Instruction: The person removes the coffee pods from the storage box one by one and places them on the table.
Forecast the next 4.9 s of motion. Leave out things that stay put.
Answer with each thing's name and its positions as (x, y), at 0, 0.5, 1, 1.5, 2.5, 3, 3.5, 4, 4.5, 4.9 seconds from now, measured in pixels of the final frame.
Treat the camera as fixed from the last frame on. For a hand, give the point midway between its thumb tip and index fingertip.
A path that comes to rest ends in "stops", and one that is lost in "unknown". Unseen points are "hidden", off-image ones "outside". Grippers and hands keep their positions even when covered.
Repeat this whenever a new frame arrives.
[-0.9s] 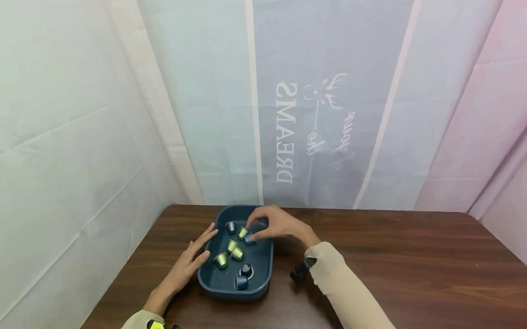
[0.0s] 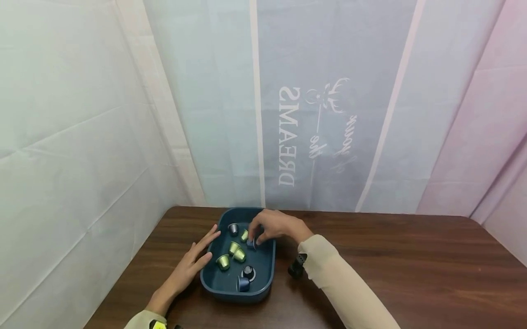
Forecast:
blue coffee pod: (251, 243) (254, 244) (253, 248) (254, 241) (289, 220) (297, 222) (298, 227) (297, 231) stops
right hand: (256, 246) (254, 250) (253, 249) (254, 241) (293, 217) (300, 219) (302, 224) (302, 228) stops

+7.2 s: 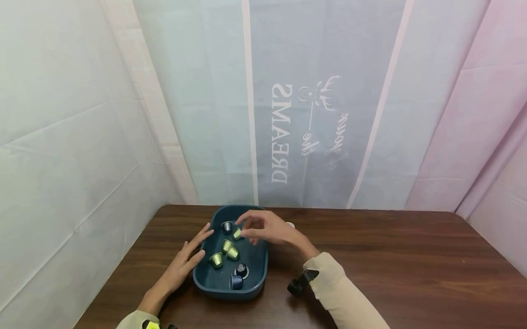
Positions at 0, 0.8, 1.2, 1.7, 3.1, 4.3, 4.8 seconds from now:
green coffee pod: (233, 253) (233, 253) (232, 254) (229, 260) (226, 267) (247, 239) (275, 226)
right hand: (242, 231) (232, 250) (232, 253) (230, 261) (225, 271) (252, 244) (281, 231)

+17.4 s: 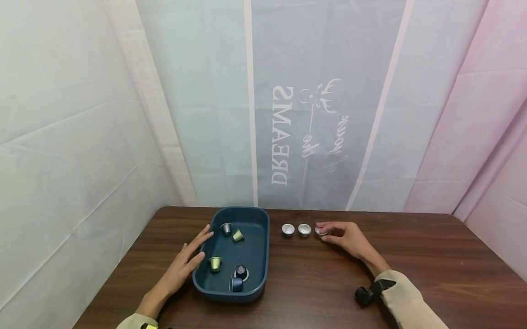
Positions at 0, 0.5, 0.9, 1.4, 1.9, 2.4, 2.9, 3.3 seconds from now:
right hand: (326, 238) (325, 236) (324, 231) (292, 232) (262, 236) (237, 244) (225, 248) (219, 256)

